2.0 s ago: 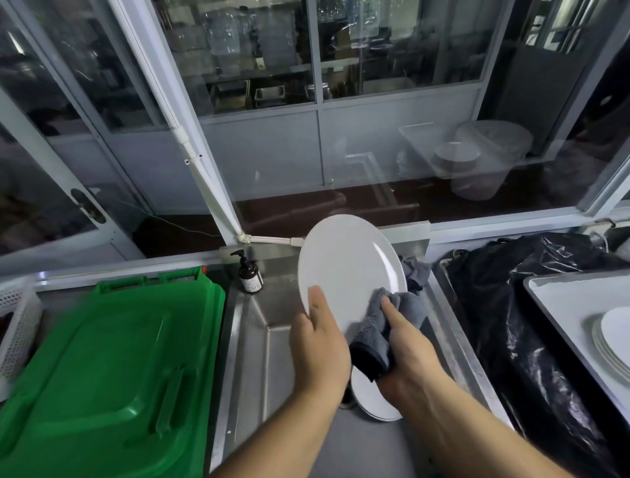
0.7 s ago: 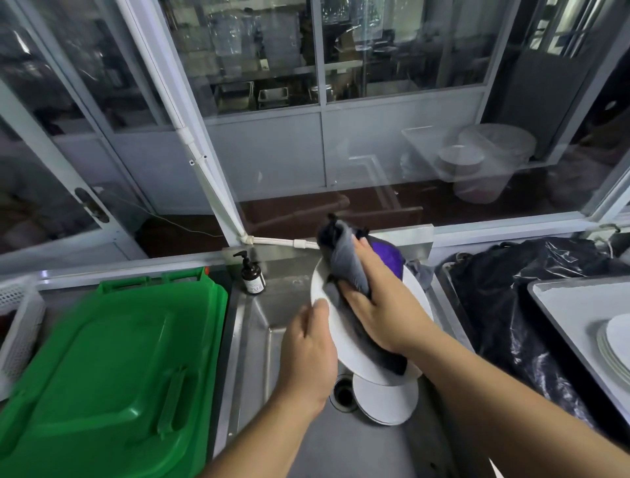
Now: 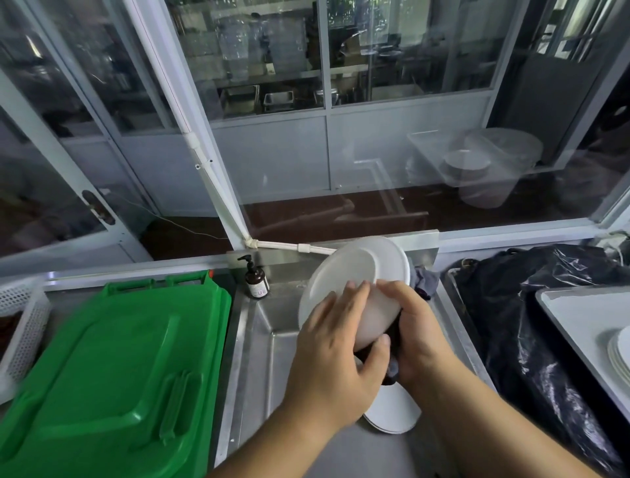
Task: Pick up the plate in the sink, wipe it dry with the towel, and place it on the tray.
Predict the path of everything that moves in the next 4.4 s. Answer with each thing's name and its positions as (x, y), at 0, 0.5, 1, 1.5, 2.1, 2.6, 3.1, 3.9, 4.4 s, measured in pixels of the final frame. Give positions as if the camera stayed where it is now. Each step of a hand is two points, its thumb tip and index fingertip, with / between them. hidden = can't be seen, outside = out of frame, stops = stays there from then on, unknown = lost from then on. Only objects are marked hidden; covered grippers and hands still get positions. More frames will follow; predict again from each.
white round plate: (354, 294) (346, 304) (340, 315) (344, 327) (343, 305) (352, 313) (352, 333) (356, 341) (341, 319)
gray towel: (390, 355) (403, 366) (413, 349) (415, 333) (395, 336) (414, 323) (420, 330) (424, 328) (392, 345)
left hand: (381, 332)/(365, 279) (295, 290)/(282, 275) (284, 308)/(296, 303) (298, 318)/(310, 307) (322, 302)/(315, 293) (309, 287)/(317, 282) (301, 284)/(317, 283) (300, 287)/(323, 289) (311, 313)/(312, 300)
right hand: (371, 285)/(348, 296) (389, 302)/(361, 297) (420, 289)/(389, 291) (394, 296)/(378, 299) (395, 296)/(371, 295) (406, 278)/(391, 277) (400, 290)/(384, 290) (401, 294)/(383, 299) (388, 306)/(367, 310)

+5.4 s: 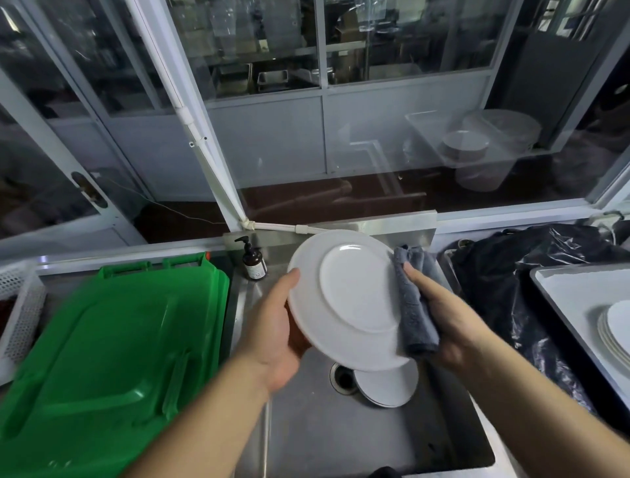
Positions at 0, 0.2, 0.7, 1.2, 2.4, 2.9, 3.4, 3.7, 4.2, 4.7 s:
white round plate: (353, 300) (357, 302) (357, 300) (362, 309) (365, 283) (384, 309) (436, 358) (541, 459) outside hidden
gray towel: (415, 301) (415, 295) (413, 306) (357, 289) (411, 326) (448, 353) (530, 417) outside hidden hidden
left hand: (303, 272)/(318, 269) (300, 266)/(313, 264) (324, 303)/(332, 293) (333, 311)/(346, 306) (347, 337)/(365, 307) (315, 309)/(334, 302) (363, 324)/(385, 323) (456, 381)/(482, 389) outside unknown
right hand: (400, 264)/(380, 268) (397, 256)/(383, 261) (405, 269)/(403, 274) (347, 305)/(334, 283) (398, 289)/(385, 284) (423, 317)/(410, 309) (503, 372)/(494, 364) outside outside unknown

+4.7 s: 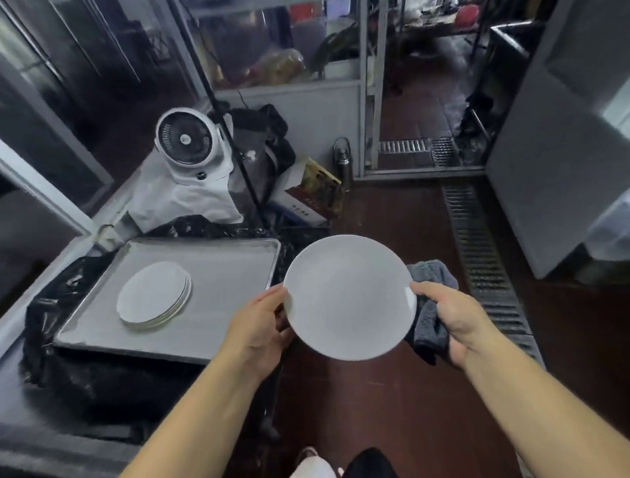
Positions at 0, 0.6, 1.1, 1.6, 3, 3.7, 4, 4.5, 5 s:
white round plate: (349, 297) (319, 223) (267, 215) (221, 253) (158, 294) stops
gray towel: (429, 307) (375, 223) (309, 195) (248, 214) (172, 255) (184, 242) (181, 250) (180, 298) outside
left hand: (288, 294)/(298, 285) (278, 221)/(286, 213) (232, 218)/(234, 214) (190, 269)/(189, 270) (130, 323)/(137, 315) (142, 317)/(147, 316) (166, 311)/(150, 322) (178, 362)/(151, 384) outside
right hand: (406, 285)/(410, 279) (360, 211)/(361, 212) (295, 193)/(294, 192) (236, 221)/(233, 218) (172, 258)/(172, 256) (183, 246)/(185, 243) (186, 249)/(181, 248) (188, 290)/(184, 292) (215, 462)/outside

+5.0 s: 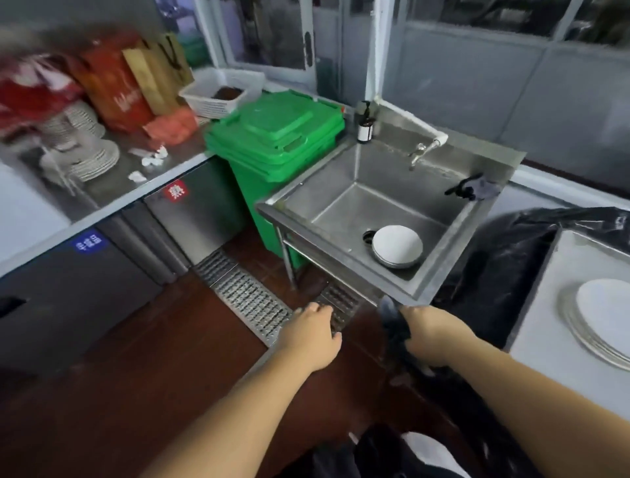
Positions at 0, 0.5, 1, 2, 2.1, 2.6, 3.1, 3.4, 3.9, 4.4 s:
gray towel: (396, 330) (331, 273) (357, 223) (399, 243) (399, 247) (404, 254) (404, 256) (405, 253) (404, 205) (399, 146)
white round plate: (398, 244) (398, 244) (398, 244) (398, 244) (398, 244) (398, 244) (396, 241) (391, 232) (376, 196) (385, 146)
left hand: (338, 329)/(329, 311) (291, 284)/(282, 270) (317, 222)/(311, 215) (360, 217)/(363, 220) (364, 221)/(364, 226) (372, 234)/(374, 237) (375, 237)/(376, 237) (372, 231)/(372, 227) (362, 199)/(367, 198) (370, 154)/(382, 143)
right hand: (411, 337)/(400, 319) (341, 278)/(336, 266) (362, 226)/(362, 222) (398, 241)/(403, 245) (398, 245)/(403, 249) (400, 251)/(407, 256) (401, 254)/(407, 257) (401, 252)/(407, 253) (396, 204)/(405, 203) (383, 151)/(401, 140)

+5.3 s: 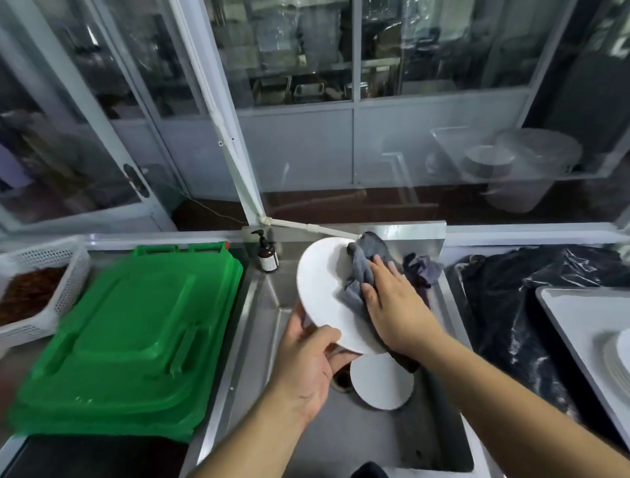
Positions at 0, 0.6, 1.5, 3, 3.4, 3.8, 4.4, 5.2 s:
gray towel: (372, 276) (332, 254) (373, 286) (387, 323) (376, 317) (392, 329) (382, 331) (353, 322)
white round plate: (346, 296) (329, 300) (321, 295) (343, 301) (336, 288) (348, 307) (349, 299) (357, 322)
left hand: (342, 335)/(330, 292) (312, 338)/(312, 297) (286, 283)/(295, 288) (305, 275)/(315, 277) (292, 264)/(310, 280) (304, 266)/(320, 277) (309, 286)/(327, 283) (315, 284)/(344, 298)
right hand: (366, 283)/(370, 257) (320, 260)/(321, 230) (352, 261)/(358, 270) (379, 289)/(372, 294) (374, 282)/(369, 289) (381, 295)/(374, 302) (377, 301)/(368, 308) (335, 314)/(327, 301)

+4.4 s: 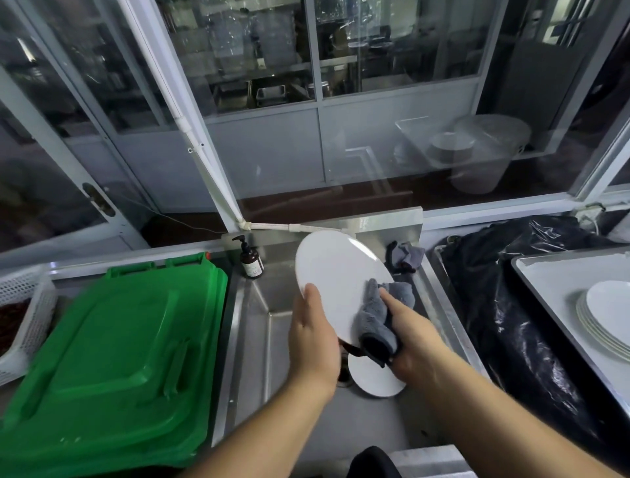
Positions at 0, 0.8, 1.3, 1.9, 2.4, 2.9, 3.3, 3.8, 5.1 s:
gray towel: (381, 317) (354, 311) (352, 265) (392, 323) (406, 329) (402, 297) (411, 300) (407, 296) (388, 298)
white round plate: (345, 290) (357, 312) (342, 284) (347, 279) (347, 288) (332, 297) (342, 294) (345, 304) (345, 280)
left hand: (306, 282)/(323, 277) (310, 280)/(341, 290) (325, 275)/(342, 276) (360, 290)/(358, 264) (298, 288)/(312, 286) (291, 291)/(298, 282) (306, 290)/(315, 274) (318, 298)/(322, 280) (324, 288)/(325, 278)
right hand: (372, 289)/(364, 297) (335, 306)/(326, 295) (350, 242)/(346, 239) (371, 271)/(353, 278) (388, 275)/(372, 277) (398, 275)/(383, 269) (397, 265)/(390, 273) (392, 271)/(379, 272) (396, 266)/(385, 262)

